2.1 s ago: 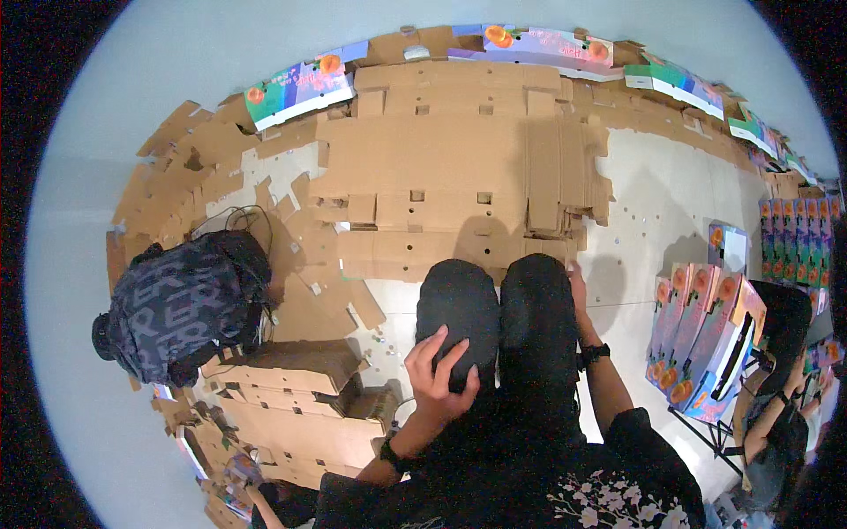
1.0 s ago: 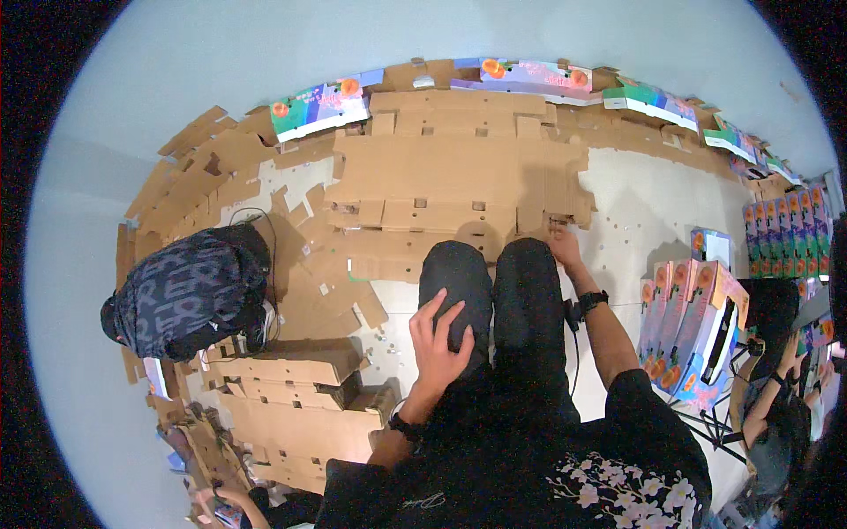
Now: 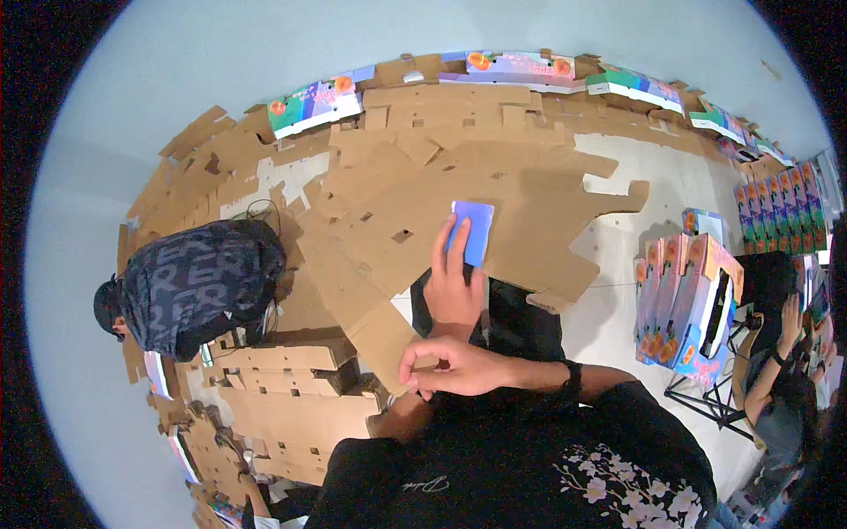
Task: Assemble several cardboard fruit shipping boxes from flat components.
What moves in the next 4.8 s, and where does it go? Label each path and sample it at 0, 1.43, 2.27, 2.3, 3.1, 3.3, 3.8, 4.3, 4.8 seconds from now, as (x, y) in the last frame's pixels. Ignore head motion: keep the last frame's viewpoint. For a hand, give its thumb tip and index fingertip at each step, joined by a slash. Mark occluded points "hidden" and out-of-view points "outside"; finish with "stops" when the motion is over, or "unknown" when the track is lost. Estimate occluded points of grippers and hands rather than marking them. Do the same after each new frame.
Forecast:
peach-printed cardboard fruit box: (447, 218) (476, 258) (483, 270) (483, 270) (483, 254) (492, 254) (493, 258) (497, 260) (498, 263)
left hand: (478, 266)/(465, 222) (379, 386)/(367, 348) (338, 410)/(320, 359) (340, 410)/(321, 358) (428, 346)/(373, 295) (440, 356)/(412, 303) (430, 407)/(463, 377) (441, 378)/(402, 341) (417, 358)/(408, 317)
right hand: (409, 383)/(406, 381) (618, 331)/(630, 316) (640, 364)/(633, 340) (642, 360)/(635, 337) (555, 344)/(577, 285) (569, 347)/(563, 295) (568, 389)/(540, 356) (565, 355)/(596, 310) (589, 344)/(584, 308)

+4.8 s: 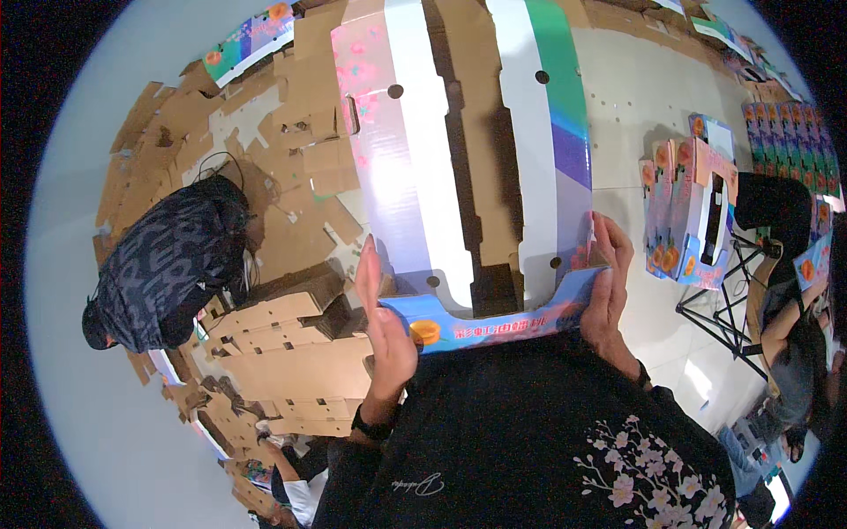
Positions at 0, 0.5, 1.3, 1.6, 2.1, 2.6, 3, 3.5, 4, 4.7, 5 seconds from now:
peach-printed cardboard fruit box: (474, 165) (471, 155) (415, 131) (414, 223) (438, 200) (423, 128) (458, 11) (448, 101) (449, 97) (455, 99) (466, 142)
left hand: (385, 305)/(369, 252) (381, 274)/(371, 231) (330, 264)/(230, 234) (306, 272)/(188, 181) (322, 261)/(274, 205) (216, 152)/(235, 113) (289, 97)/(307, 21) (410, 209)/(396, 179) (378, 278)/(306, 265) (403, 293)/(391, 252) (434, 327)/(419, 299)
right hand: (608, 268)/(598, 220) (607, 249)/(594, 204) (625, 265)/(638, 144) (638, 331)/(615, 252) (650, 307)/(633, 211) (676, 172)/(714, 92) (550, 186)/(597, 54) (570, 197)/(569, 144) (580, 242)/(616, 208) (583, 268)/(574, 211) (557, 304)/(559, 282)

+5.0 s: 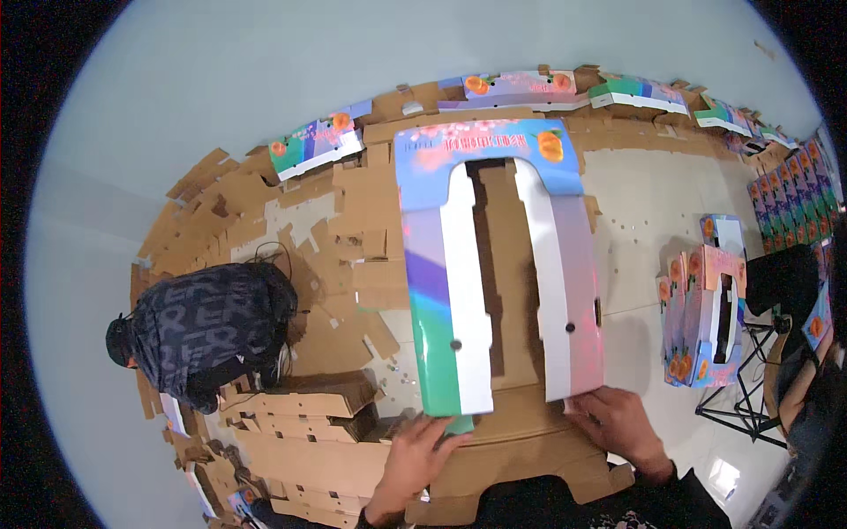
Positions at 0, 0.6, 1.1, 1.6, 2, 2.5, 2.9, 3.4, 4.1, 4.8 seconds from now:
peach-printed cardboard fruit box: (503, 284) (498, 282) (499, 296) (500, 313) (500, 304) (499, 299) (502, 299) (504, 308) (504, 308) (599, 280)
left hand: (464, 439)/(454, 415) (464, 426)/(420, 377) (443, 440)/(420, 393) (444, 464)/(445, 417) (439, 412)/(418, 376) (430, 403)/(433, 374) (428, 407)/(429, 379) (430, 405)/(412, 370) (431, 390)/(416, 352) (579, 392)/(540, 314)
right hand: (573, 420)/(575, 402) (565, 410)/(587, 368) (590, 414)/(589, 370) (587, 431)/(602, 368) (585, 389)/(609, 341) (601, 369)/(600, 337) (599, 378)/(599, 355) (608, 376)/(602, 351) (599, 361)/(610, 332) (595, 351)/(633, 311)

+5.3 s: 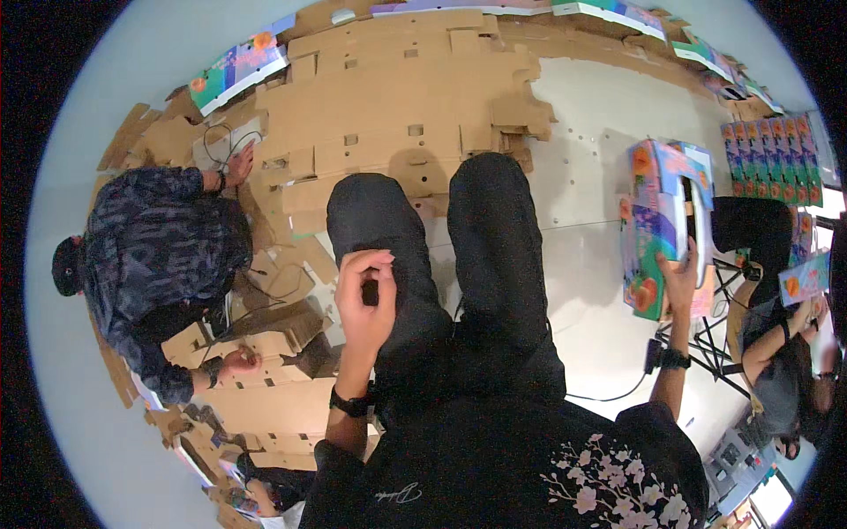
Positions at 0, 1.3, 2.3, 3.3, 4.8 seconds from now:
peach-printed cardboard fruit box: (668, 225) (658, 191) (658, 191) (658, 191) hidden
peach-printed cardboard fruit box: (390, 103) (390, 103) (390, 103) (390, 103) (346, 100)
left hand: (387, 266)/(387, 252) (468, 338)/(492, 304) (460, 321)/(467, 281) (426, 310)/(433, 293) (339, 141)/(352, 121)
right hand: (661, 258)/(689, 240) (509, 324)/(513, 304) (654, 271)/(658, 258) (510, 156)/(498, 143) (387, 112)/(395, 116)

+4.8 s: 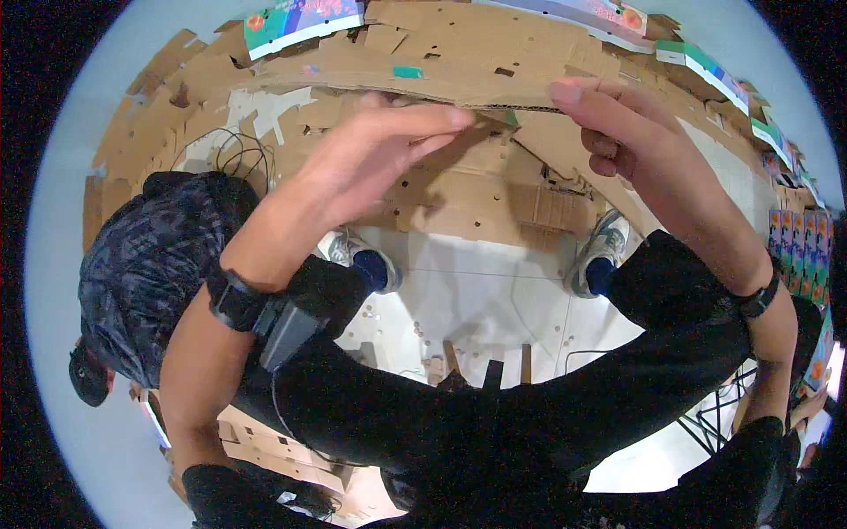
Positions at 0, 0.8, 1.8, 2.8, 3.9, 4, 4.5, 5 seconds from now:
peach-printed cardboard fruit box: (443, 73) (454, 154) (440, 126) (425, 146) (479, 144) stops
left hand: (463, 112)/(472, 94) (253, 28)/(299, 1) (324, 145)/(327, 118) (369, 223)/(372, 212) (403, 201)/(408, 182) (406, 205)/(410, 184) (408, 195)/(403, 177) (413, 214)/(415, 197)
right hand: (564, 98)/(546, 108) (625, 79)/(617, 82) (574, 198)/(575, 182) (521, 211)/(525, 208) (546, 194)/(551, 210) (557, 212)/(563, 215) (603, 225)/(600, 231) (599, 234)/(584, 221)

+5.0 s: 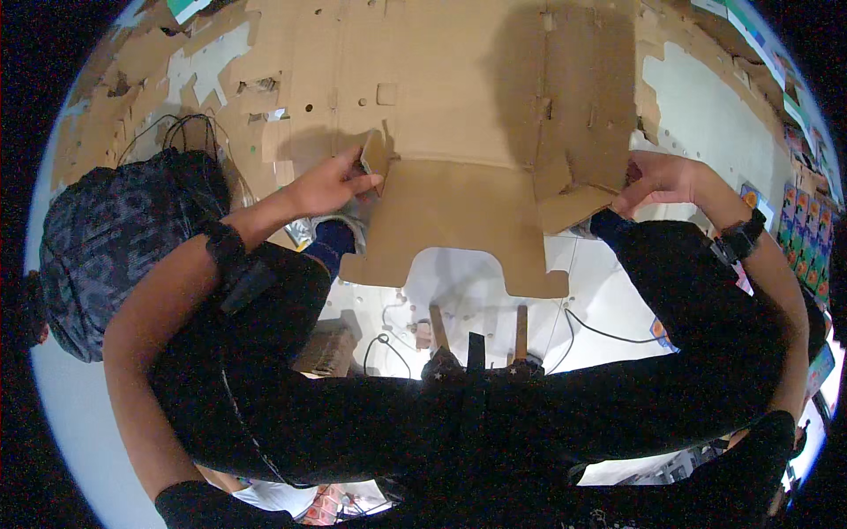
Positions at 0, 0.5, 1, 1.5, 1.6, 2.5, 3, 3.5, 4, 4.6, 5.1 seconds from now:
left hand: (379, 180)/(381, 155) (371, 155)/(370, 160) (299, 167)/(279, 159) (302, 180)/(307, 176) (298, 170)/(304, 158) (349, 167)/(335, 78) (406, 194)/(429, 115) (383, 217)/(441, 141) (402, 210)/(433, 144) (384, 162)/(358, 113) (379, 151)/(374, 122)
right hand: (619, 210)/(600, 185) (569, 180)/(590, 85) (570, 185)/(595, 84) (576, 183)/(595, 81) (579, 185)/(596, 81) (566, 165)/(578, 69) (556, 192)/(533, 97) (550, 185)/(514, 114) (565, 191)/(518, 126) (581, 125)/(574, 98) (556, 122)/(556, 110)

